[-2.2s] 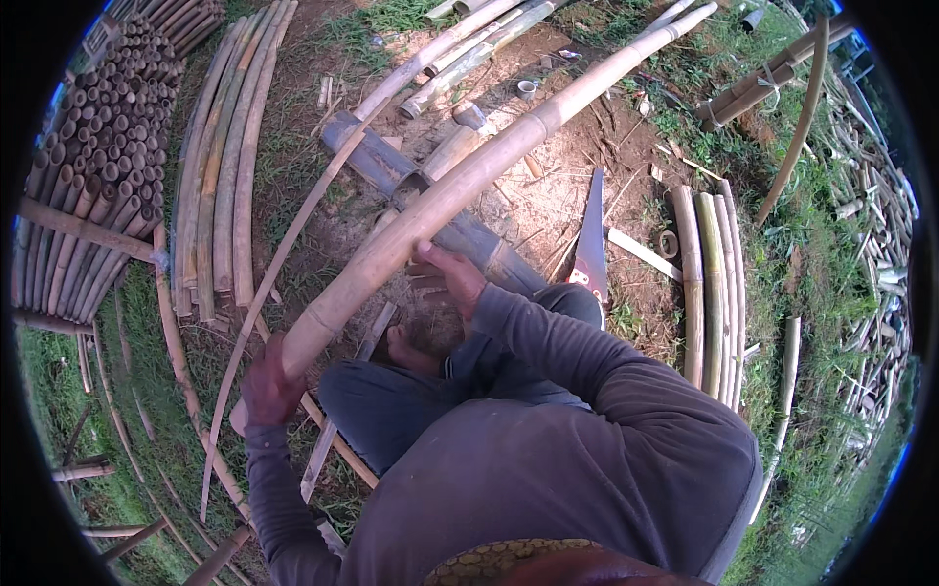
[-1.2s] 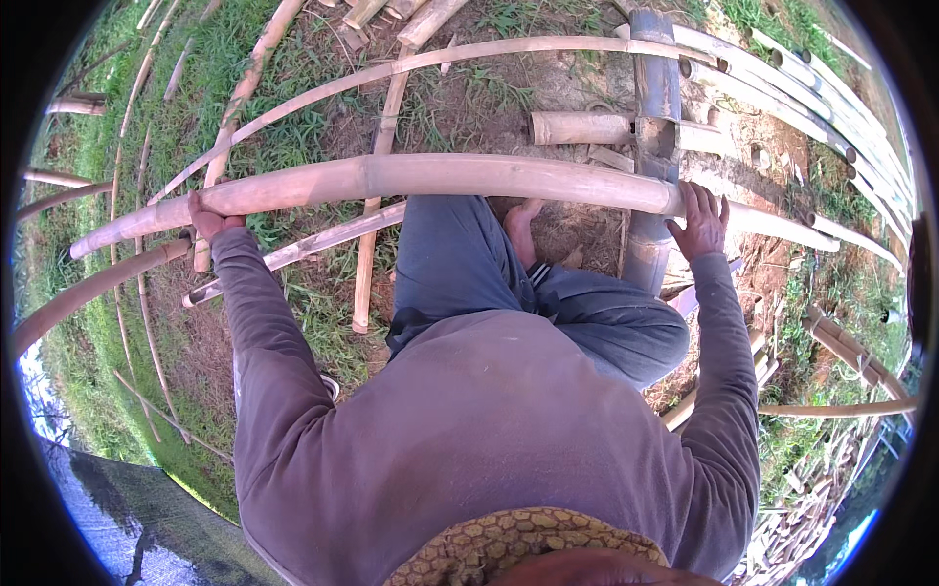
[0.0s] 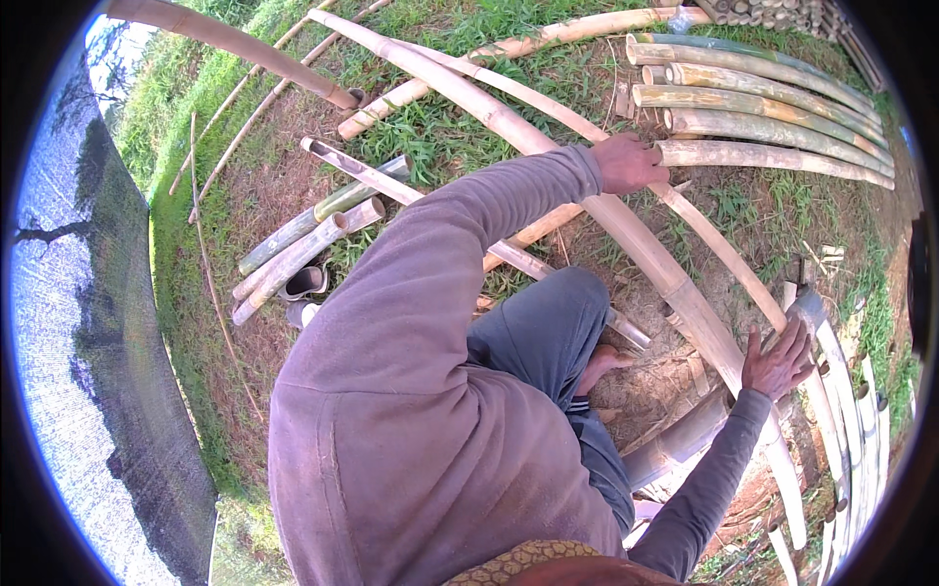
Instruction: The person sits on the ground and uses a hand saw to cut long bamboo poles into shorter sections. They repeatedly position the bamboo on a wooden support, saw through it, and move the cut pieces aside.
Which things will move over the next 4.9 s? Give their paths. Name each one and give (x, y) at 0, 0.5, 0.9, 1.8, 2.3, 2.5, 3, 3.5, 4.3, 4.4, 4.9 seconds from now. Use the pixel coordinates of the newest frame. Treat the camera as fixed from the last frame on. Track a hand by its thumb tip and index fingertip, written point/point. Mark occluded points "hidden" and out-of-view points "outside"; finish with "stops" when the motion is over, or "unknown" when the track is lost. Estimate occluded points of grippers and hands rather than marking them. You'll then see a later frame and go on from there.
thick long bamboo pole: (646, 256) (621, 217) (636, 239) (621, 225) (612, 217) (611, 213) (608, 214) (681, 296) (695, 321) (707, 333) (733, 357)
thin bamboo strip: (631, 158) (625, 166) (567, 161) (548, 166) (542, 158) (542, 155) (539, 156) (602, 202) (632, 236) (646, 245) (672, 270)
left hand: (636, 179)/(651, 174) (530, 135)/(525, 145) (603, 195)/(605, 205) (623, 207)/(619, 213) (621, 211)/(618, 221) (621, 212)/(615, 221) (616, 212)/(616, 221) (594, 238)/(576, 211) (598, 230)/(624, 207) (611, 239)/(639, 216) (626, 250)/(655, 226)
right hand: (758, 331)/(794, 314) (722, 386)/(731, 380) (687, 352)/(702, 347) (616, 263)/(640, 253) (607, 249)/(631, 241) (608, 245)/(632, 238) (606, 245)/(629, 239) (622, 240)/(636, 225) (678, 481)/(686, 485) (649, 500)/(654, 504) (605, 483)/(601, 489)

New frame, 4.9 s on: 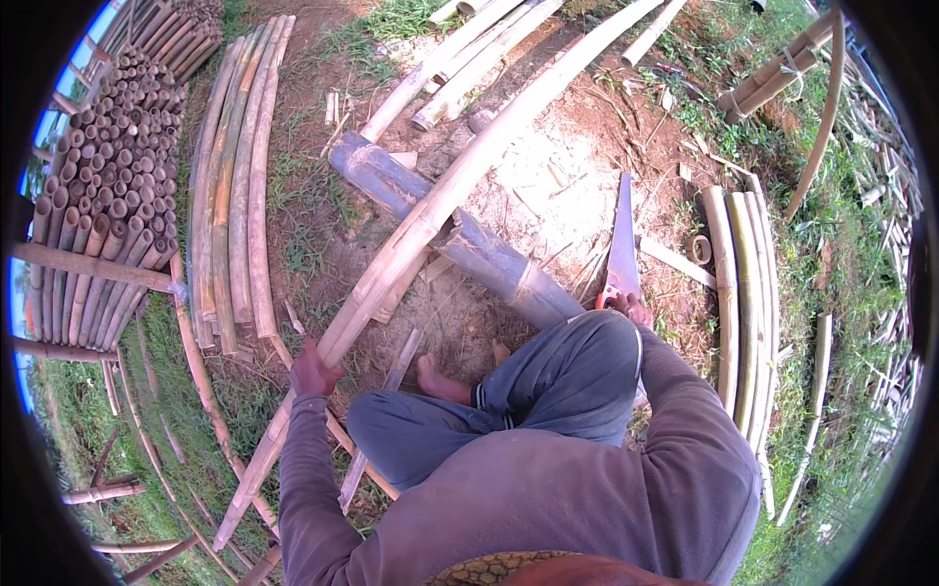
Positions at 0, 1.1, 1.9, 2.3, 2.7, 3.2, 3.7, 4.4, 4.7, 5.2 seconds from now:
thick long bamboo pole: (425, 223) (355, 310) (334, 341) (334, 341) (334, 341) (341, 333) (374, 293) (376, 283) stops
thin bamboo strip: (349, 319) (248, 509) (279, 483) (278, 479) (279, 478) (279, 465) (282, 418) (289, 419) (289, 429) (291, 429)
hand saw with orange handle: (622, 256) (613, 269) (554, 305) (554, 305) (554, 305) (554, 305) (554, 305) (614, 280) (608, 339) outside
left hand: (339, 368)/(315, 344) (339, 350)/(323, 336) (363, 383)/(349, 368) (362, 384)/(348, 369) (362, 383)/(348, 367) (359, 374)/(346, 356) (336, 351)/(325, 333) (334, 348)/(323, 331) stops
right hand: (608, 305)/(619, 303) (605, 258)/(621, 242) (452, 271)/(438, 252) (448, 281)/(435, 260) (446, 281)/(433, 260) (442, 265)/(427, 245) (593, 256)/(599, 243) (625, 315)/(632, 310) (673, 288)/(682, 273) (584, 398)/(591, 360)

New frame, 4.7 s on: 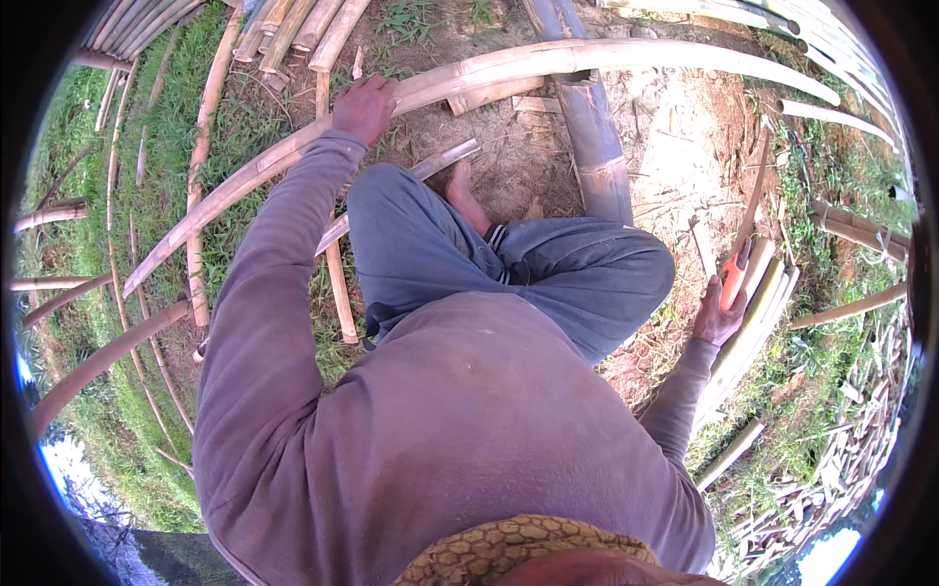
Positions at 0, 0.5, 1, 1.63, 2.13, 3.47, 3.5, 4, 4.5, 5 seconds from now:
thick long bamboo pole: (484, 73) (480, 74) (476, 76) (469, 80) (480, 73) (524, 67) (522, 68) (526, 62) (471, 70) (471, 70)
thin bamboo strip: (311, 135) (311, 139) (314, 135) (309, 136) (316, 138) (327, 156) (327, 156) (327, 156) (327, 156) (311, 187)
hand saw with orange handle: (744, 234) (496, 378) (534, 272) (534, 239) (618, 263) (553, 74) (550, 76) (517, 36) (491, 47) (480, 75)
left hand: (395, 101)/(396, 82) (395, 99)/(395, 80) (396, 97)/(394, 83) (395, 97)/(395, 79) (400, 109)/(397, 88) (523, 62)/(493, 61) (524, 63)/(493, 61) (533, 59)/(497, 54) (513, 112)/(514, 82) (435, 141)/(433, 116)
right hand: (714, 276)/(724, 274) (629, 291)/(649, 265) (627, 288)/(642, 260) (628, 288)/(644, 260) (661, 318)/(672, 298) (591, 199)/(614, 170) (594, 206)/(616, 177) (588, 184)/(603, 157) (565, 124)/(578, 99) (571, 122)/(588, 110)

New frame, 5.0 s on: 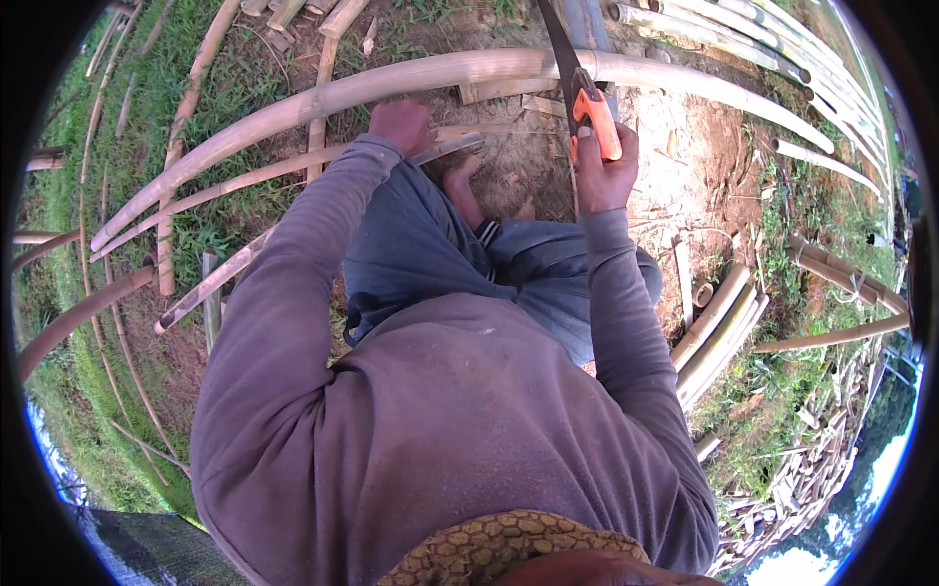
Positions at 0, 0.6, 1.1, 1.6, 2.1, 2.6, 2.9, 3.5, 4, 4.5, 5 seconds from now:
thick long bamboo pole: (484, 66) (494, 61) (496, 58) (500, 56) (501, 63) (500, 60) (491, 60) (505, 54) stops
thin bamboo strip: (308, 160) (281, 121) stops
hand saw with orange handle: (571, 73) (580, 127) (570, 85) (567, 55) (567, 54) (568, 53) (591, 171) (566, 52) (578, 108) (588, 164) (592, 175)
left hand: (435, 128)/(437, 101) (454, 86)/(453, 57) (457, 86)/(455, 59) (459, 86)/(460, 56) (459, 95)/(460, 68) (457, 96)/(461, 69) (451, 97)/(455, 73) (471, 84)/(473, 57) (470, 88)/(472, 63) stops
right hand: (583, 129)/(601, 119) (596, 201)/(604, 195) (590, 144)/(596, 143) (590, 116)/(595, 119) (588, 92)/(594, 100) (588, 115)/(595, 119) (608, 249)/(617, 237) (579, 101)/(587, 96) (602, 171)/(607, 168) (604, 228)/(609, 220) (604, 238)/(609, 230)

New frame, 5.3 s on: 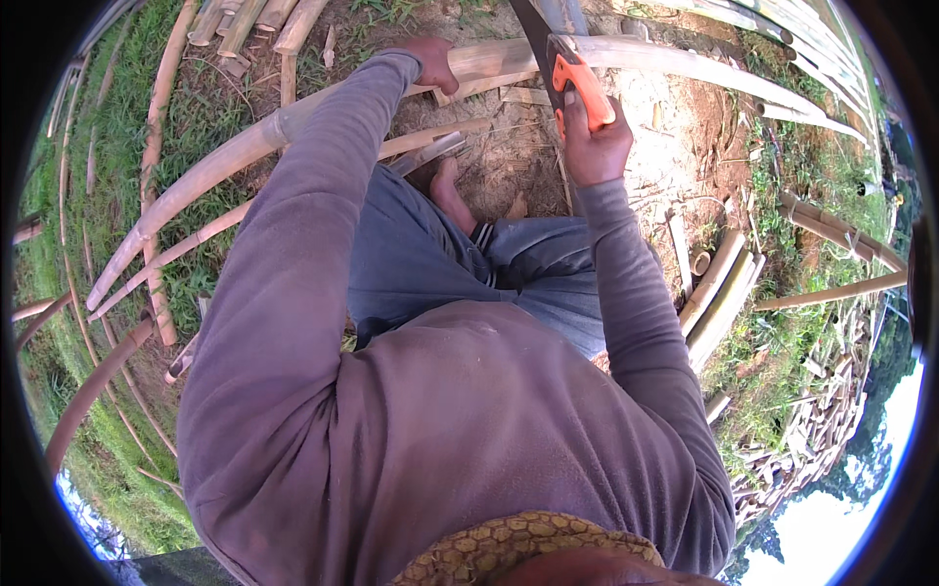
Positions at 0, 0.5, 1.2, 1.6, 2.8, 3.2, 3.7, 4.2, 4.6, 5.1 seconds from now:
hand saw with orange handle: (546, 47) (548, 49) (543, 50) (557, 70) (583, 174) (557, 80) (547, 62) (587, 164) (546, 63) (541, 47)
right hand: (573, 104)/(580, 107) (575, 108)/(582, 110) (570, 93)/(577, 90) (588, 131)/(597, 116) (604, 252)/(612, 240) (583, 149)/(591, 145) (566, 112)/(574, 111) (615, 243)/(619, 231) (580, 128)/(585, 129) (566, 105)/(574, 106)

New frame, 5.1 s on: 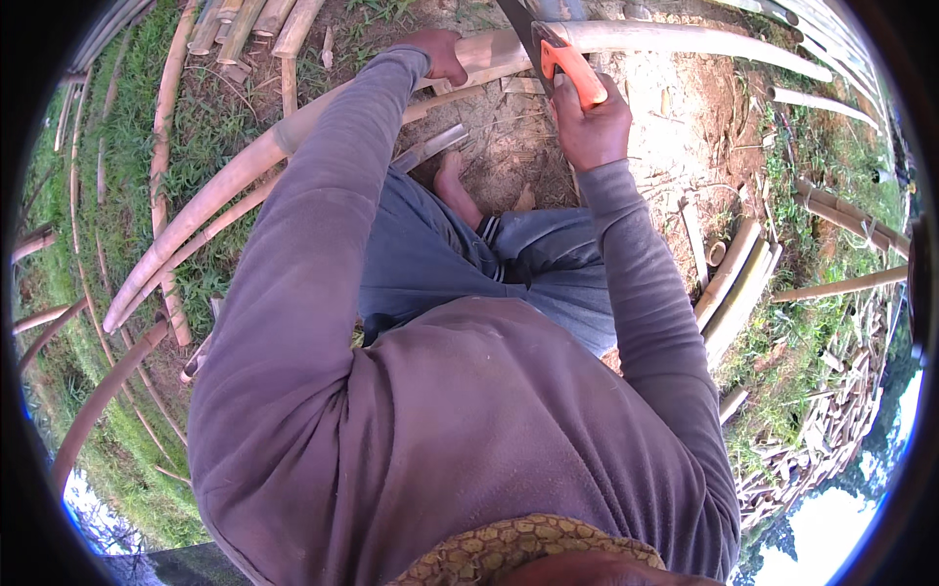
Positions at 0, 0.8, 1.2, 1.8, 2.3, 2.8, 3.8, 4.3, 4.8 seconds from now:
hand saw with orange handle: (531, 32) (566, 120) (525, 23) (543, 76) (533, 41) (555, 109) (538, 61) (533, 67) (530, 53)
left hand: (451, 79)/(452, 48) (453, 77)/(450, 47) (460, 75)/(459, 40) (454, 80)/(453, 43) (466, 81)/(462, 43) (467, 79)/(462, 46) (467, 77)/(464, 47) (467, 83)/(464, 41) (472, 72)/(464, 42)
right hand: (562, 91)/(571, 91) (595, 192)/(601, 183) (553, 82)/(565, 85) (576, 145)/(582, 138) (553, 90)/(561, 85) (582, 177)/(588, 171) (548, 142)/(565, 130) (549, 137)/(562, 126) (548, 128)/(559, 121)

